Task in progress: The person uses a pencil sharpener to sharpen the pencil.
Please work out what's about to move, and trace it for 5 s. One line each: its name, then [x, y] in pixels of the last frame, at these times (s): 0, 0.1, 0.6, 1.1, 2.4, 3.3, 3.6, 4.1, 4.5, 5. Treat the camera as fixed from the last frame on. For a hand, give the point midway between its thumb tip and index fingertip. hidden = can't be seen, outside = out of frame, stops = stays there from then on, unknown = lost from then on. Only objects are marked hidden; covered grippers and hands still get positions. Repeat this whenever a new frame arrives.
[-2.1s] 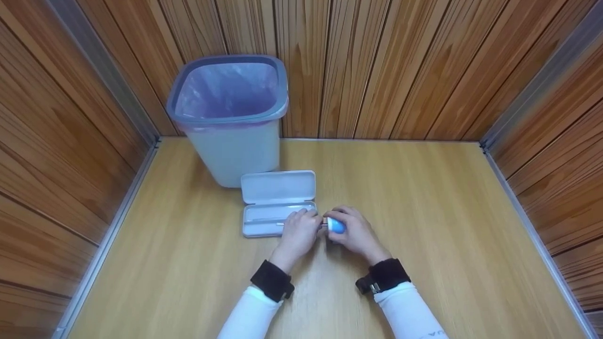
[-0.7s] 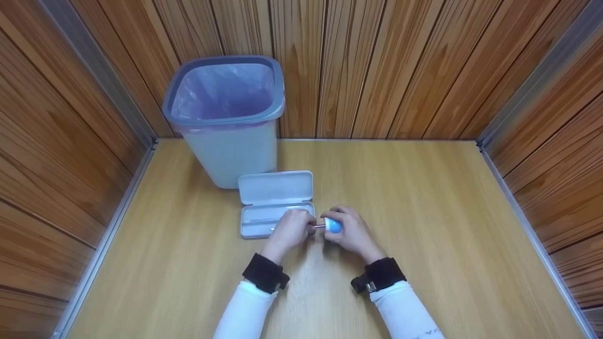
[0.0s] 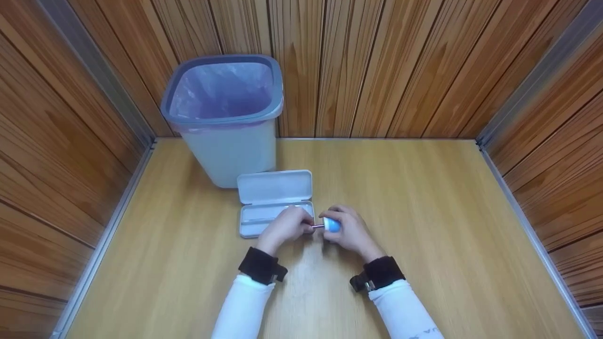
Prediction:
red pencil: [312, 227] [312, 227] [311, 228] [278, 225] [279, 216] [273, 216] stops
left hand: [318, 230] [318, 230] [317, 230] [289, 224] [284, 213] [324, 227] [331, 227] [331, 228] [316, 223] [318, 222]

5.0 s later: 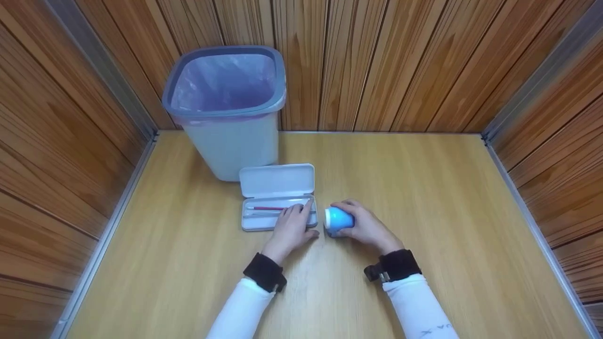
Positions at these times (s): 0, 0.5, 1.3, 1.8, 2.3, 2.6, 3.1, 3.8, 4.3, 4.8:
blue pencil sharpener: [339, 219] [339, 220] [340, 221] [340, 222] [341, 223] [342, 222] [342, 222] [350, 220] stops
translucent gray shavings drawer: hidden hidden [326, 226] [326, 226] [325, 227] [324, 226] [325, 226] [326, 225] [320, 221] [303, 189]
left hand: [320, 216] [328, 220] [338, 221] [337, 223] [336, 225] [331, 225] [334, 227] [328, 224] [322, 220] [305, 190]
right hand: [337, 219] [338, 219] [338, 218] [340, 221] [340, 221] [341, 221] [342, 222] [351, 220] stops

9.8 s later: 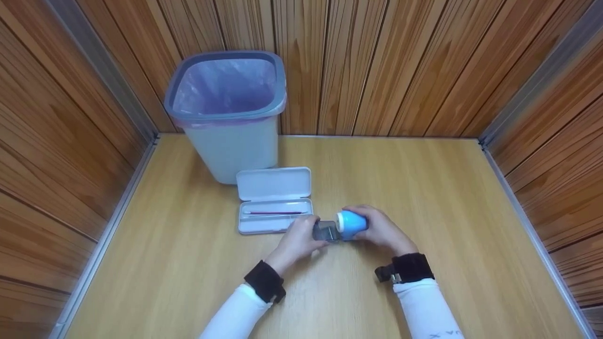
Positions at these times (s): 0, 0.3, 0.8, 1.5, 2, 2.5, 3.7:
left hand: [328, 233] [330, 230] [332, 230] [336, 227] [341, 225] [349, 224] unknown

